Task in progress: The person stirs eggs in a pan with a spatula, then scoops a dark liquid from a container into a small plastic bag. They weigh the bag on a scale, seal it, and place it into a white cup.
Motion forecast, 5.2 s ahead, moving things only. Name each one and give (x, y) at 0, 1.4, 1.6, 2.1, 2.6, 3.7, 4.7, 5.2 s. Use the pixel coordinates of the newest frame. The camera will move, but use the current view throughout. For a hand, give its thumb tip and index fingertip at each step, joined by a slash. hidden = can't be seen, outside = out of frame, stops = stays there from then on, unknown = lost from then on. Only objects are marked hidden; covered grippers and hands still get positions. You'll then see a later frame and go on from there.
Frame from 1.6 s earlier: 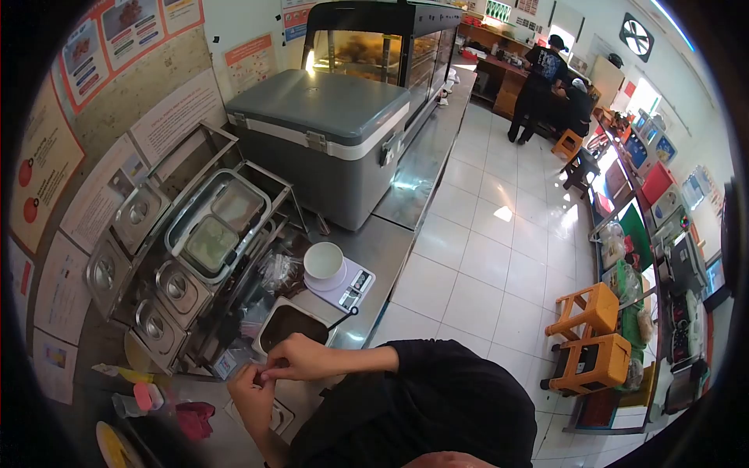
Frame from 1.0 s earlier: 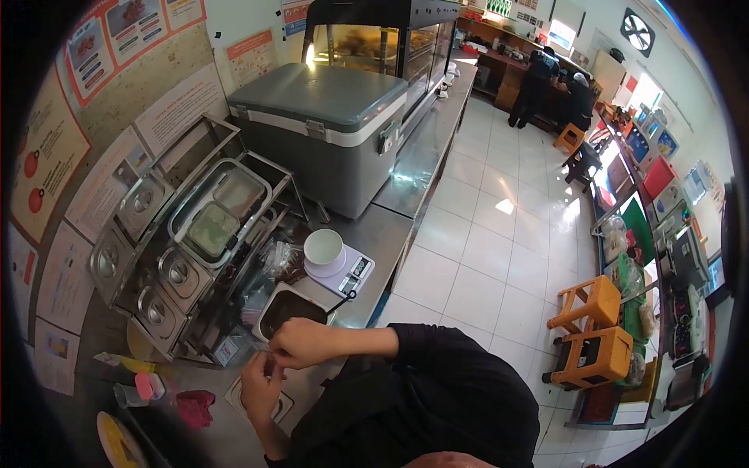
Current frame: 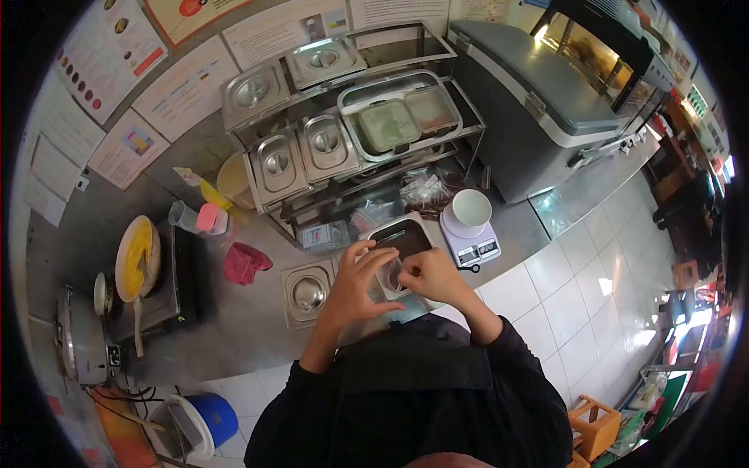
black long-handled ladle: (458, 269) (437, 260) (436, 251) (456, 227) (464, 251) (470, 224) (448, 274) (444, 272)
small clear plastic bag: (392, 277) (327, 285) (333, 274) (393, 232) (407, 236) (412, 229) (470, 202) (472, 212)
left hand: (402, 297)/(397, 254) (339, 294)/(318, 264) (348, 286)/(330, 257) (404, 251)/(393, 217) (418, 253)/(408, 218) (418, 248)/(405, 211) (482, 211)/(472, 178) (368, 222)/(364, 216)
right hand: (403, 276)/(410, 276) (473, 261)/(466, 261) (482, 251)/(473, 251) (509, 228)/(497, 227) (511, 270)/(500, 263) (524, 234)/(512, 230) (455, 288)/(477, 256) (474, 292)/(482, 267)

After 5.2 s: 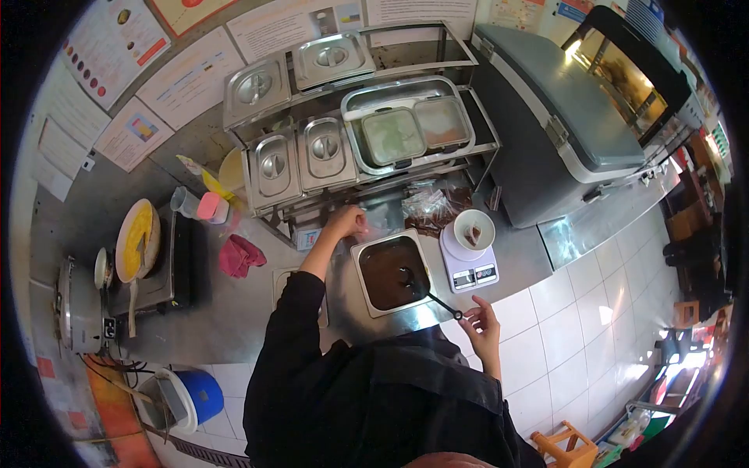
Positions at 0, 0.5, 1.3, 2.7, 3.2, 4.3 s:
small clear plastic bag: hidden (367, 217) (352, 314) (328, 320) (342, 342) (325, 302)
left hand: (365, 231)/(362, 224) (364, 225)/(364, 219) (352, 318)/(349, 318) (341, 328)/(338, 304) (354, 353)/(361, 325) (339, 317)/(322, 284)
right hand: (460, 322)/(474, 298) (472, 325)/(483, 308) (350, 315)/(352, 311) (339, 326)/(348, 326) (352, 343)/(360, 346) (438, 297)/(431, 298)

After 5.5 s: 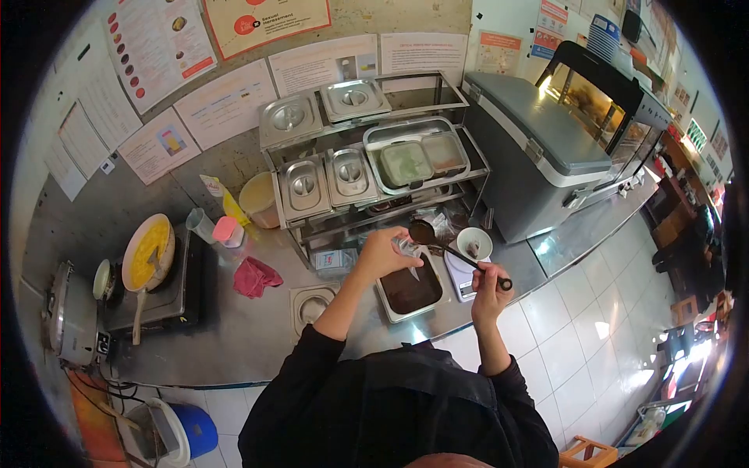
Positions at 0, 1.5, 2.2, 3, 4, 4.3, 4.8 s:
black long-handled ladle: (459, 255) (460, 254) (452, 290) stops
small clear plastic bag: (474, 248) (474, 248) (474, 248) (474, 248) (472, 245) (471, 244) (460, 237)
small clear plastic bag: (407, 249) (412, 251) (382, 242) (501, 223) (477, 220) (448, 221) hidden
left hand: (421, 264)/(408, 241) (423, 266)/(414, 243) (391, 258)/(380, 232) (497, 235)/(493, 211) (475, 217)/(471, 213) (448, 220)/(443, 218) (478, 232)/(478, 208)
right hand: (492, 269)/(479, 265) (485, 267)/(480, 266) (471, 287)/(461, 289) (512, 228)/(511, 225) (486, 217)/(486, 214) (478, 217)/(479, 219) (482, 233)/(480, 227)

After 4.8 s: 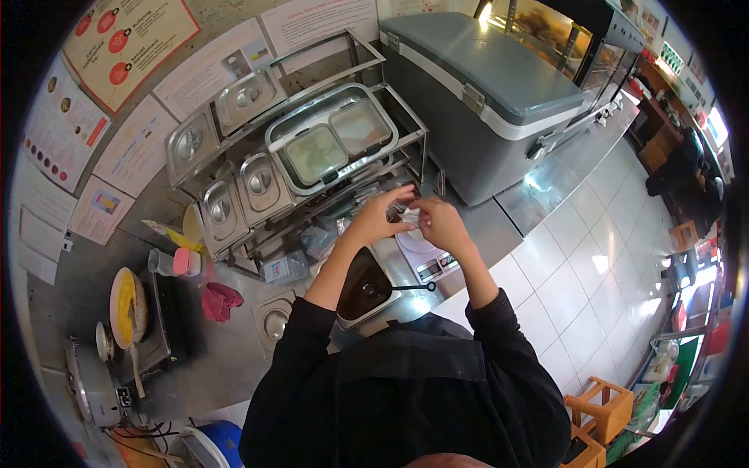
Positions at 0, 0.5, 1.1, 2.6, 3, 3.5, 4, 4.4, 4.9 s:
small clear plastic bag: (407, 215) (394, 211) (384, 218) hidden hidden hidden hidden hidden hidden
small clear plastic bag: hidden hidden hidden hidden hidden hidden hidden (324, 242) (320, 284)
left hand: (412, 220)/(408, 189) (385, 207)/(385, 204) (378, 215)/(374, 210) (338, 231)/(335, 215) (340, 226)/(339, 220) (371, 211)/(380, 208) (337, 224)/(341, 217) (321, 240)/(319, 238) (320, 290)/(310, 287)
right hand: (422, 216)/(418, 209) (406, 204)/(406, 201) (391, 211)/(388, 208) (449, 279)/(443, 264) (449, 280)/(444, 264) (448, 278)/(444, 263) (458, 281)/(455, 265) (463, 285)/(463, 271) (331, 300)/(331, 283)

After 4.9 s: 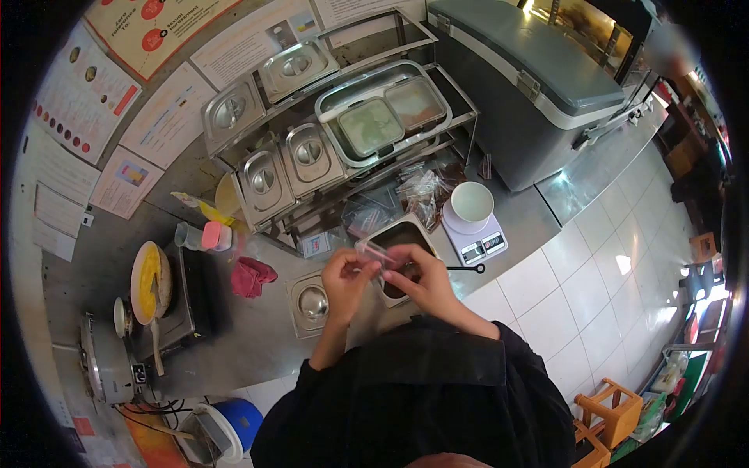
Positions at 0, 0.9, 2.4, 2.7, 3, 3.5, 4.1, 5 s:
black long-handled ladle: (454, 268) (454, 268) (454, 268) (454, 268) (436, 267) (438, 268) (445, 229) (431, 294)
small clear plastic bag: (377, 257) (334, 319) (393, 287) (347, 282) (326, 283) (318, 281) (383, 238) (399, 242)
left hand: (376, 265)/(365, 261) (325, 325)/(323, 323) (400, 314)/(397, 276) (356, 301)/(344, 271) (334, 300)/(317, 270) (325, 297)/(301, 267) (387, 264)/(376, 232) (402, 269)/(397, 238)
right hand: (390, 275)/(390, 257) (330, 324)/(340, 316) (403, 294)/(415, 293) (444, 291)/(452, 287) (446, 270)/(445, 266) (472, 266)/(463, 266) (491, 231)/(482, 230) (453, 320)/(453, 323)

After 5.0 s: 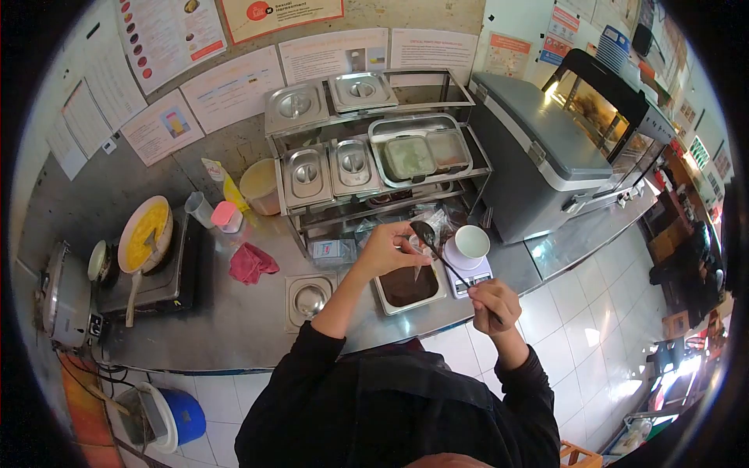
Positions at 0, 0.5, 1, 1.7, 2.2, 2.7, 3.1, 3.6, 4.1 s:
black long-handled ladle: (455, 274) (465, 250) (463, 241) (447, 289) stops
small clear plastic bag: (418, 250) (416, 250) (416, 253) (409, 230) (471, 247) stops
small clear plastic bag: hidden hidden hidden hidden hidden (383, 237) (409, 254) (456, 300) (423, 290)
left hand: (426, 262)/(425, 239) (420, 264)/(421, 236) (422, 265)/(423, 239) (420, 240)/(415, 215) (420, 221)/(414, 215) (379, 234)/(378, 226) (401, 242)/(398, 231) (437, 307)/(436, 306) (423, 309)/(414, 307)
right hand: (471, 293)/(474, 292) (505, 262)/(497, 258) (501, 248)/(493, 246) (467, 289)/(459, 292) (468, 333)/(483, 310) (478, 322)/(483, 310) (477, 281)/(491, 263) (460, 311)/(463, 292) (431, 307)/(435, 313)

